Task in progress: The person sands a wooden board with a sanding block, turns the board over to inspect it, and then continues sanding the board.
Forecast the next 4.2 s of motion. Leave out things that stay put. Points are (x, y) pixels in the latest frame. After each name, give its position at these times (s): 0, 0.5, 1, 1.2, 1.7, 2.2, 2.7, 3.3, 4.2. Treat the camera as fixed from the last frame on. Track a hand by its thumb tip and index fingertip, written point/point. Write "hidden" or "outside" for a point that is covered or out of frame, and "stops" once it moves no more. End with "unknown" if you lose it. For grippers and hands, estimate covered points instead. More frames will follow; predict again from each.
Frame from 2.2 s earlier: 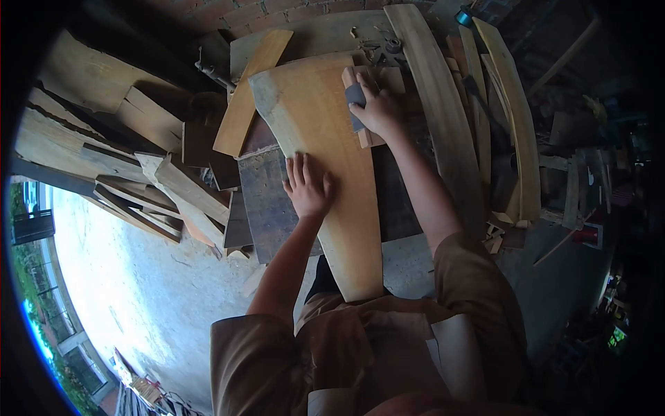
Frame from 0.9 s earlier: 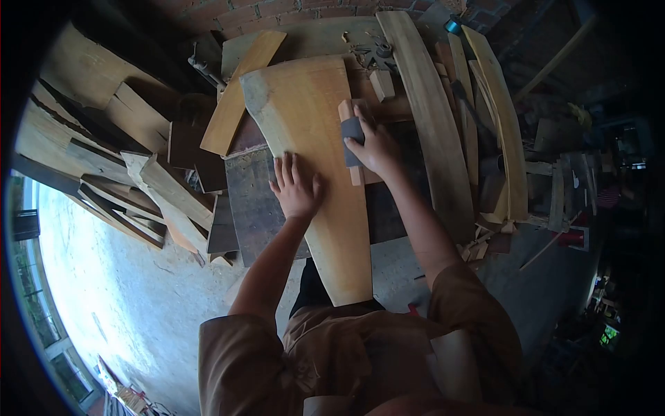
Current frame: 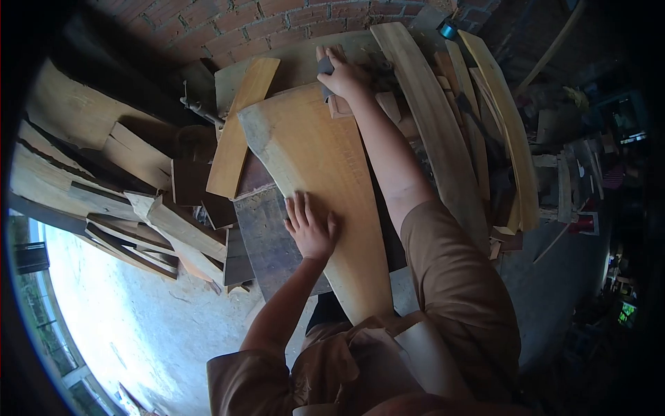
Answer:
wooden sanding block with gray sandpaper: (330, 79) (389, 301) (338, 81) (351, 119) (391, 309) (332, 92) (390, 300) (371, 181) (394, 317)
right hand: (322, 79)/(334, 52) (383, 306)/(392, 276) (329, 78)/(341, 55) (345, 120)/(355, 89) (386, 315)/(394, 289) (321, 95)/(333, 69) (383, 306)/(397, 278) (367, 182)/(379, 147) (389, 320)/(403, 292)

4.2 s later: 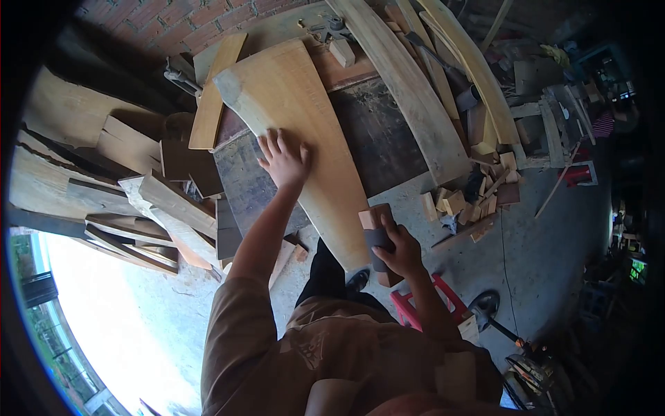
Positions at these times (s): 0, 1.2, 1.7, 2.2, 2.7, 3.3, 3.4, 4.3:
wooden sanding block with gray sandpaper: (379, 244) (381, 242) (302, 54) (347, 170) (318, 123) (320, 125) (354, 211) (271, 41)
right hand: (375, 250)/(384, 214) (375, 249)/(385, 214) (295, 52)/(302, 30) (343, 181)/(345, 144) (312, 130)/(317, 96) (317, 133)/(319, 97) (348, 215)/(350, 179) (259, 38)/(270, 18)

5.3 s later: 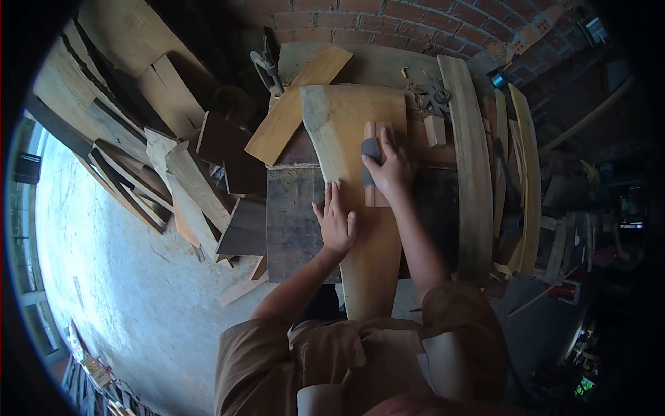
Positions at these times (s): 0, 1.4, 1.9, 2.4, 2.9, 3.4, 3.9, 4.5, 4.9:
wooden sanding block with gray sandpaper: (372, 161) (350, 137) (368, 246) (364, 320) (319, 98) (354, 255) (343, 261) (336, 137) (407, 268)
left hand: (356, 210)/(333, 184) (341, 207)/(323, 184) (336, 204)/(326, 183) (330, 205)/(325, 185) (346, 227)/(328, 201) (307, 242)/(295, 222) (312, 267)/(305, 247) (339, 199)/(324, 178) (343, 207)/(325, 187)
right hand: (365, 159)/(384, 128) (342, 133)/(355, 106) (360, 245)/(374, 217) (356, 324)/(366, 301) (307, 94)/(318, 69) (346, 260)/(352, 230) (337, 265)/(344, 234) (333, 127)/(351, 108) (405, 262)/(429, 237)

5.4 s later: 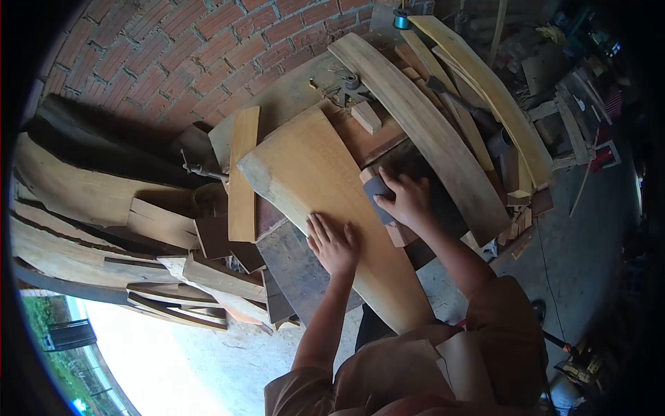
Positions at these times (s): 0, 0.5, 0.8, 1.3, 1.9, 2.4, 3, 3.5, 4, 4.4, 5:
wooden sanding block with gray sandpaper: (381, 202) (337, 138) (411, 276) (341, 143) (397, 257) (406, 283) (343, 173) (323, 153) (388, 274) (288, 137) (386, 289)
left hand: (348, 225)/(316, 216) (348, 225)/(316, 215) (348, 226)/(316, 215) (349, 227)/(316, 216) (349, 226)/(316, 215) (445, 312)/(393, 292) (396, 200)/(333, 186) (371, 171)/(314, 165) (436, 292)/(380, 287) (335, 151)/(282, 149) (432, 308)/(376, 306)
right hand: (379, 200)/(382, 169) (336, 143)/(343, 113) (412, 283)/(419, 254) (337, 139)/(344, 116) (391, 265)/(391, 232) (398, 285)/(400, 244) (338, 180)/(332, 142) (317, 161)/(309, 129) (384, 282)/(374, 252) (284, 140)/(278, 111) (385, 303)/(373, 274)

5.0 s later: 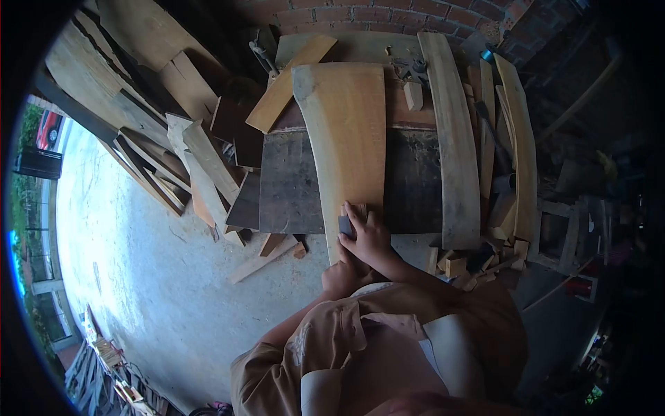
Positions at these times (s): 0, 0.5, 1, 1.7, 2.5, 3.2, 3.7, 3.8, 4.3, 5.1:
wooden sanding block with gray sandpaper: (349, 231) (335, 79) (335, 213) (299, 81) (347, 220) (330, 93) (354, 222) (355, 208) (347, 62) (368, 177)
left hand: (376, 274)/(331, 243) (362, 111)/(322, 87) (365, 252)/(318, 221) (329, 108)/(285, 87) (375, 265)/(330, 232) (347, 132)/(314, 101) (389, 263)/(342, 229) (387, 252)/(342, 215) (373, 93)/(334, 73) (389, 228)/(352, 184)
right hand: (342, 241)/(348, 207) (328, 81)/(350, 47) (330, 217)/(339, 176) (290, 85)/(304, 51) (342, 227)/(354, 188) (322, 96)/(340, 64) (351, 226)/(368, 187) (350, 214)/(367, 175) (341, 62)/(362, 38) (362, 181)/(388, 147)

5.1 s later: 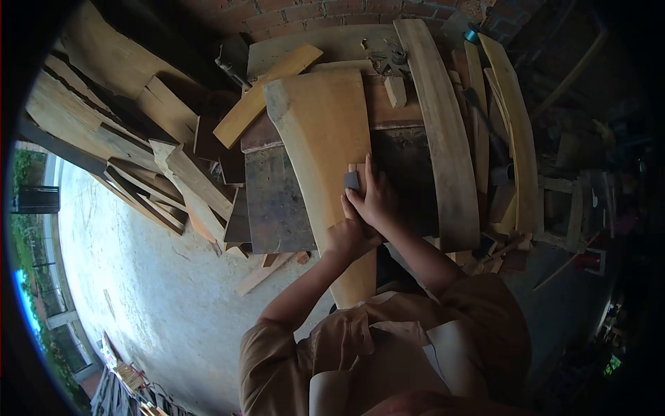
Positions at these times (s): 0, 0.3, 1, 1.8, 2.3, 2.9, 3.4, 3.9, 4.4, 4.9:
wide tapered wooden board: (330, 168) (330, 168) (330, 168) (330, 168) (330, 168) (339, 177) (348, 187) (358, 213) (354, 202) (370, 188)
wooden sanding block with gray sandpaper: (354, 188) (347, 59) (359, 259) (335, 88) (395, 215) (408, 231) (414, 228) (423, 223) (423, 223) hidden
left hand: (382, 239)/(339, 197) (369, 94)/(333, 68) (383, 304)/(344, 269) (346, 117)/(310, 101) (306, 261)/(306, 262) (316, 258)/(338, 250) (280, 245)/(339, 225) (268, 246)/(333, 221) (305, 246)/(339, 229) (361, 258)/(375, 247)
right hand: (348, 193)/(372, 154) (339, 59)/(361, 35) (354, 268)/(374, 231) (325, 82)/(340, 51) (391, 205)/(419, 171) (391, 237)/(419, 203) (432, 229)/(393, 215) (464, 222)/(415, 193) (432, 234)/(397, 206) (435, 242)/(420, 219)

